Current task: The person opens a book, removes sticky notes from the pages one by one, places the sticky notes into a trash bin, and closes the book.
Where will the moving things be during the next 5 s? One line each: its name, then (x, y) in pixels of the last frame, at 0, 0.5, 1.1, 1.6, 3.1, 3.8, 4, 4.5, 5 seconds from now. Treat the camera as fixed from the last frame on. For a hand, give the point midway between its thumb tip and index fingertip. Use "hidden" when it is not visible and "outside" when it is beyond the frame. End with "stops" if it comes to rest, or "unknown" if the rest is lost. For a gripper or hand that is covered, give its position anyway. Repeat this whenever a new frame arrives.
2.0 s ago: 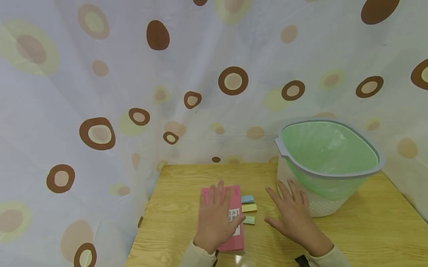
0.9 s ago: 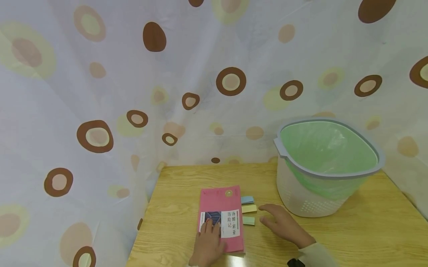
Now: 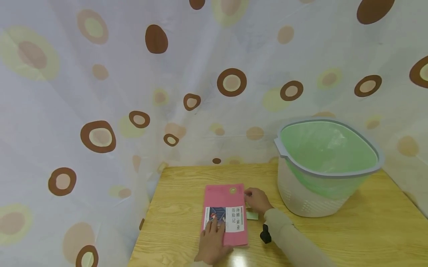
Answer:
pink-covered book: (225, 215) (226, 213) (227, 212) (224, 211) (209, 211) stops
left hand: (232, 231) (231, 229) (235, 226) (233, 213) (206, 221) (213, 221) stops
right hand: (249, 192) (249, 191) (246, 190) (229, 188) (223, 225) (229, 226) (229, 226) (234, 218) (250, 189)

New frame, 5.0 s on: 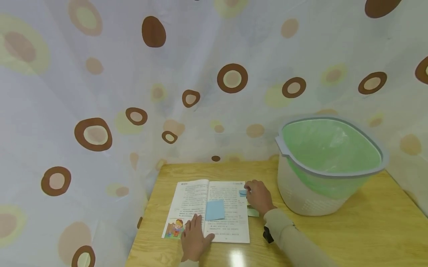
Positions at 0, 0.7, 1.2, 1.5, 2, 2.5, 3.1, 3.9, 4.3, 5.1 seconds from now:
narrow blue sticky note: (245, 193) (244, 193) (243, 192) (243, 192) (246, 192) (238, 179) (296, 147) (334, 152) hidden hidden
right hand: (249, 187) (249, 192) (248, 191) (248, 190) (249, 189) (241, 179) (297, 151) (334, 150) (328, 148) (249, 179)

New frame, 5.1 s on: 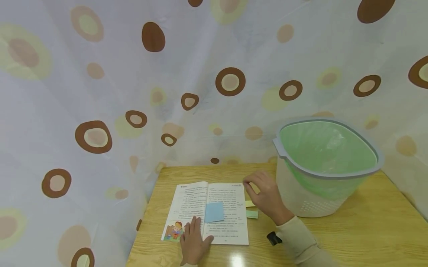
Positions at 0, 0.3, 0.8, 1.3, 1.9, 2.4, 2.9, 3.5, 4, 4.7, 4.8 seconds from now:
square blue sticky note: (215, 212) (215, 212) (212, 212) (213, 213) (213, 213) (217, 215) (221, 214) (230, 183) (312, 159) (339, 156) (339, 156)
right hand: (247, 180) (229, 196) (218, 207) (219, 209) (221, 209) (225, 210) (227, 210) (236, 182) (312, 157) (344, 157) (344, 157)

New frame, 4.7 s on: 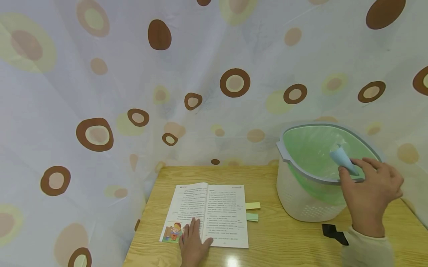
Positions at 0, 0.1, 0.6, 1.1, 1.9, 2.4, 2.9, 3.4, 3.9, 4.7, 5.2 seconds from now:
right hand: (349, 162) (349, 162) (348, 162) (344, 162) (264, 190) (251, 206) (247, 205) (248, 202) (246, 199) (215, 213) (210, 215)

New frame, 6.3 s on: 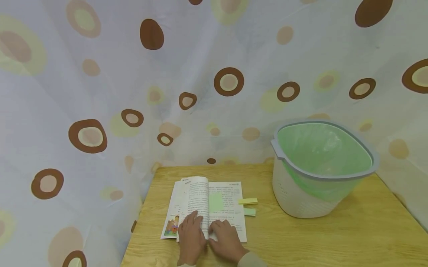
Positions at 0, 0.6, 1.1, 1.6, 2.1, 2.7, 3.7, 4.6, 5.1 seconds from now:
right hand: (214, 232) (219, 232) (219, 233) (220, 234) (220, 235) (220, 234) (247, 195) (245, 199) (245, 199)

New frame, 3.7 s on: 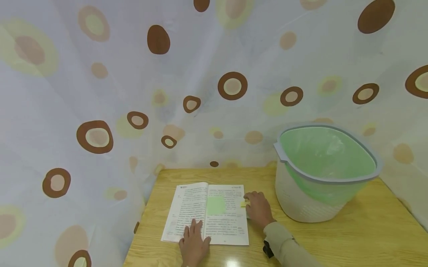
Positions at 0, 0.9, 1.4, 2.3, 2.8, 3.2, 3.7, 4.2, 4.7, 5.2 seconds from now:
narrow yellow sticky note: (246, 204) hidden hidden hidden hidden (246, 199) (239, 175) (304, 147) (338, 155) hidden
right hand: (250, 198) (247, 202) (247, 202) (248, 201) (248, 200) (250, 195) (244, 176) (302, 149) (333, 154) (331, 153)

